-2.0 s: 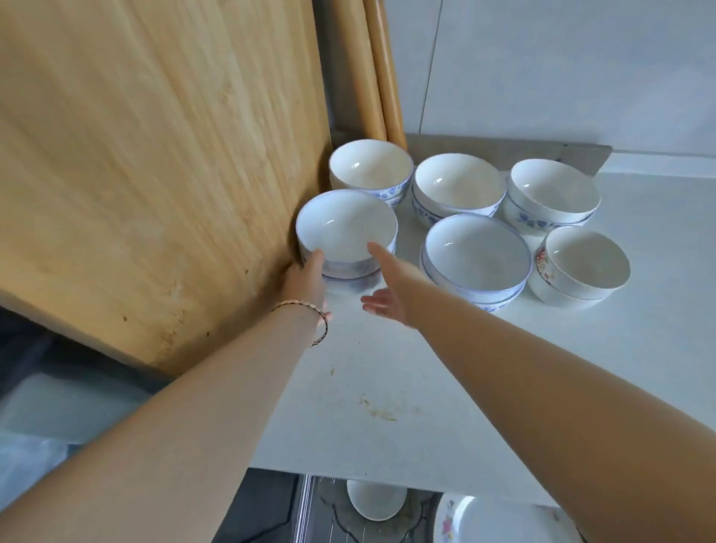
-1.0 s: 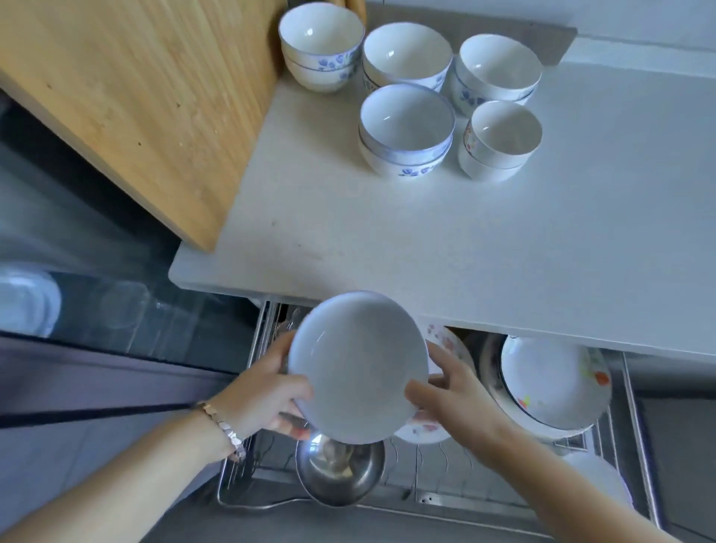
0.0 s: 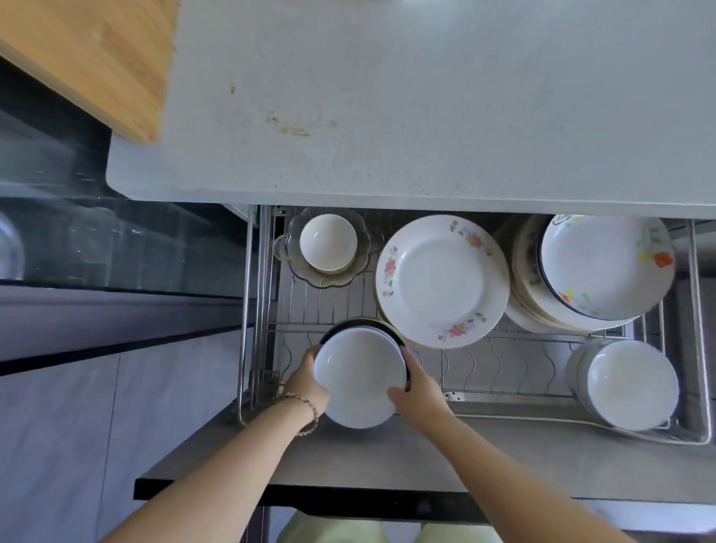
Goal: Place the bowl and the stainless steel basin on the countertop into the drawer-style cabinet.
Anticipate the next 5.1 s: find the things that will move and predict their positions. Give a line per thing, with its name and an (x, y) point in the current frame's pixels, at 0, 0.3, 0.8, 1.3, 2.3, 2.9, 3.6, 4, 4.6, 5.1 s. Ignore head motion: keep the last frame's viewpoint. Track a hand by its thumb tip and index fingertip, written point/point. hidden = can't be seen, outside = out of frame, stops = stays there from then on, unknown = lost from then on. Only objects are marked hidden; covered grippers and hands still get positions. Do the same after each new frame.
stack of pale blue-rimmed bowls: (359, 376) (358, 377) (362, 377) (365, 383) (364, 370) (365, 357) stops
stack of pale blue-rimmed bowls: outside outside outside outside outside outside outside outside (632, 375) (679, 396)
left hand: (318, 386)/(325, 345) (322, 336)/(326, 355) (319, 348)/(332, 322) (328, 349)/(334, 320) (314, 336)/(323, 326) (337, 313)/(327, 318) outside outside (560, 353)/(572, 303) (627, 394)/(624, 357)
right hand: (394, 389)/(395, 343) (402, 377)/(397, 340) (404, 373)/(397, 335) (408, 374)/(397, 338) (394, 359)/(408, 324) (395, 355)/(412, 330) outside (458, 46)/(451, 34) (695, 404)/(653, 347) outside/(702, 374)

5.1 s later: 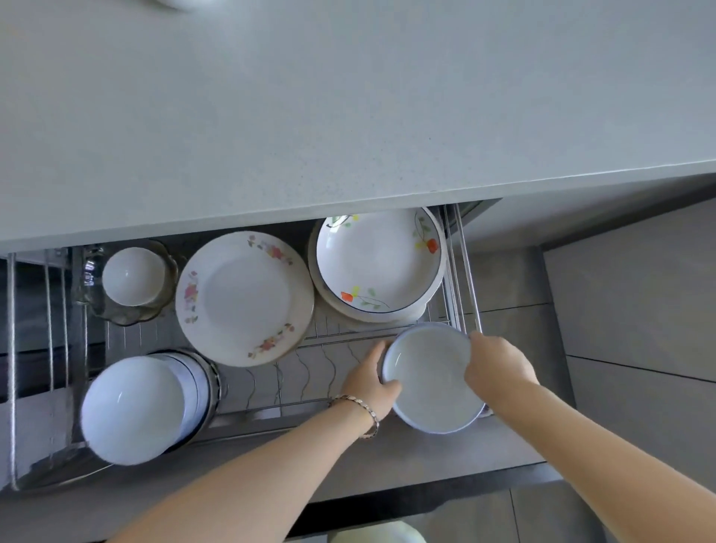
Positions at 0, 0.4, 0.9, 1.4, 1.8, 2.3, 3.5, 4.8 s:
stack of small white bowls with red flowers: outside outside outside outside outside outside outside (280, 399)
left hand: (392, 384)/(399, 346) (402, 381)/(405, 341) (400, 376)/(399, 331) (396, 369)/(405, 336) (400, 366)/(394, 329) (396, 363)/(398, 333) outside (240, 404)/(259, 370)
right hand: (483, 362)/(470, 350) (489, 355)/(476, 338) (477, 337)/(457, 326) (464, 332)/(444, 322) (470, 347)/(443, 329) (464, 367)/(442, 339) outside (309, 400)/(310, 364)

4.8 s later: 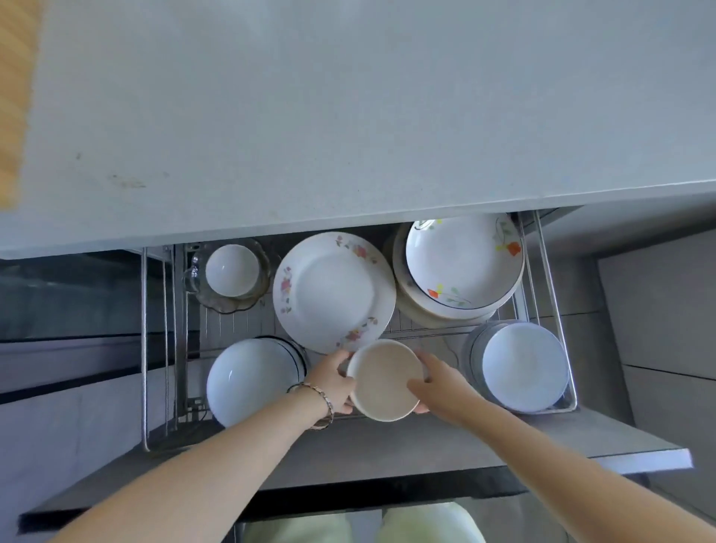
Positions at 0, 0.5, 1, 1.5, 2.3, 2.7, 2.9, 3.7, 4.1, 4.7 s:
stack of small white bowls with red flowers: (385, 381) (354, 383) stops
stack of white bowls with blue flowers: outside outside outside outside outside outside outside outside outside (392, 264)
left hand: (349, 383)/(358, 356) (297, 360)/(310, 347) (301, 361)/(318, 348) (306, 351)/(326, 338) (291, 336)/(304, 325) (288, 332)/(302, 319) (279, 305)/(289, 290) (104, 17)/(119, 7) outside (343, 291)/(346, 232)
right hand: (413, 383)/(405, 353) (379, 382)/(378, 353) (389, 377)/(384, 351) (387, 384)/(378, 354) (384, 380)/(381, 356) (381, 379)/(391, 354) (365, 343)/(360, 328) outside outside (451, 260)/(433, 235)

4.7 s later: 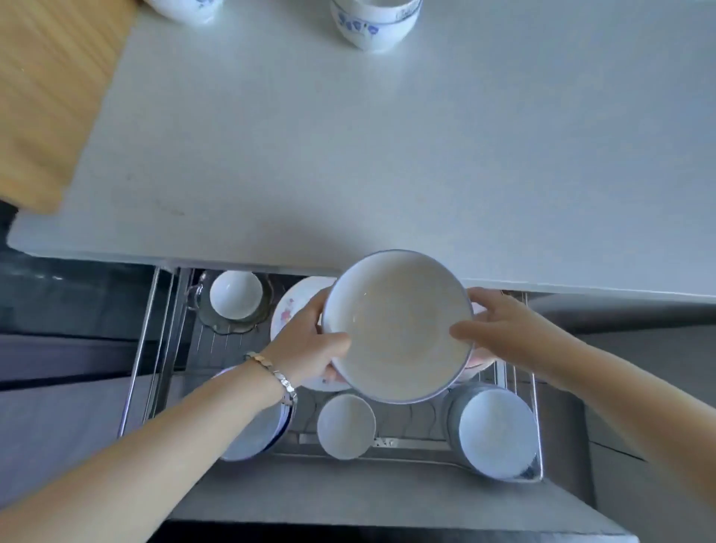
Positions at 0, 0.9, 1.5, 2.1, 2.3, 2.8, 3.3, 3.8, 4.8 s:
stack of white bowls with blue flowers: (398, 326) (412, 423) (401, 423) (401, 424) (400, 422) (414, 446) stops
stack of white bowls with blue flowers, plain top rim: (376, 20) (376, 20) (376, 20) (376, 20) (376, 20) (376, 20) (376, 20) (381, 5) (433, 404)
left hand: (350, 341)/(359, 287) (325, 418)/(318, 401) (313, 414)/(319, 400) (318, 418)/(316, 393) (324, 421)/(310, 394) (319, 286)/(341, 284) (272, 73)/(287, 74) (267, 101)/(282, 95) (395, 399)/(392, 373)
right hand: (447, 328)/(434, 302) (426, 374)/(404, 367) (397, 381)/(386, 378) (393, 381)/(387, 379) (396, 382)/(383, 369) (404, 277)/(386, 273) outside/(382, 34) (376, 27)/(388, 32) (478, 432)/(469, 393)

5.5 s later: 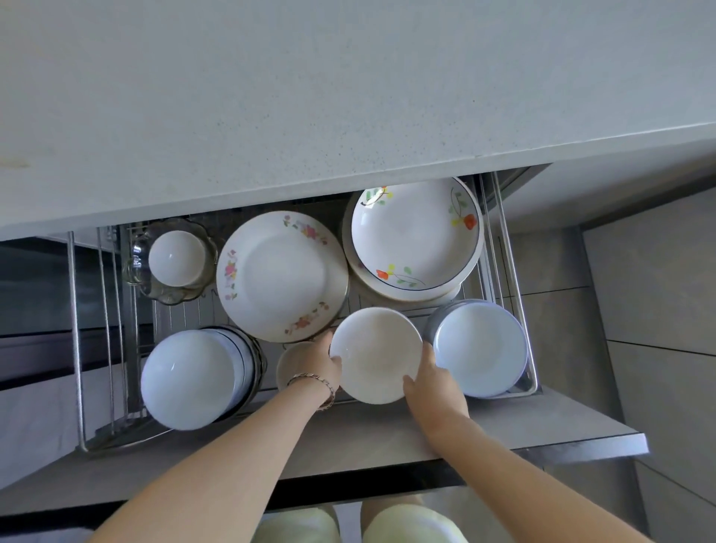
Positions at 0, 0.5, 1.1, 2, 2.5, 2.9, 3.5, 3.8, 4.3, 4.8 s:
stack of white bowls with blue flowers, plain top rim: (377, 354) (381, 355) (381, 336) (381, 336) (381, 336) (381, 336) hidden hidden hidden hidden
stack of white bowls with blue flowers: outside outside outside outside outside (68, 35) (368, 348) (384, 365) (381, 363) (363, 395)
left hand: (334, 354)/(339, 334) (336, 349)/(338, 328) (310, 321)/(316, 312) outside outside (27, 67)/(24, 38) (315, 357)/(324, 318) (335, 369)/(342, 338) (332, 367)/(325, 333) (300, 385)/(305, 366)
right hand: (415, 376)/(425, 348) (414, 326)/(405, 313) (398, 305)/(391, 307) outside outside (173, 80)/(152, 87) (428, 370)/(405, 351) (431, 385)/(418, 357) (436, 352)/(425, 332) (431, 356)/(426, 336)

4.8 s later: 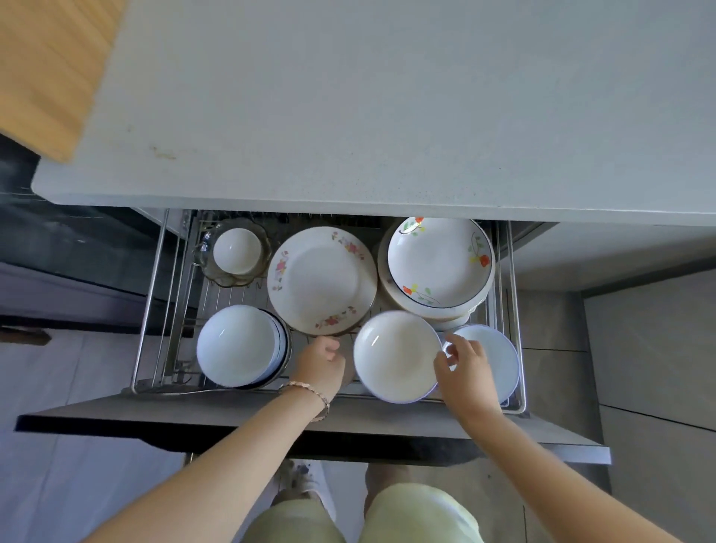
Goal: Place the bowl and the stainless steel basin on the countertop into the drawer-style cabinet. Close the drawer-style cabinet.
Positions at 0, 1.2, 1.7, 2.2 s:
cabinet drawer with wire dish rack: (333, 336) (334, 307) (338, 258) (329, 250)
right hand: (442, 351)/(439, 337) (435, 396)/(426, 420) (429, 295)/(422, 312) (417, 247)/(428, 230)

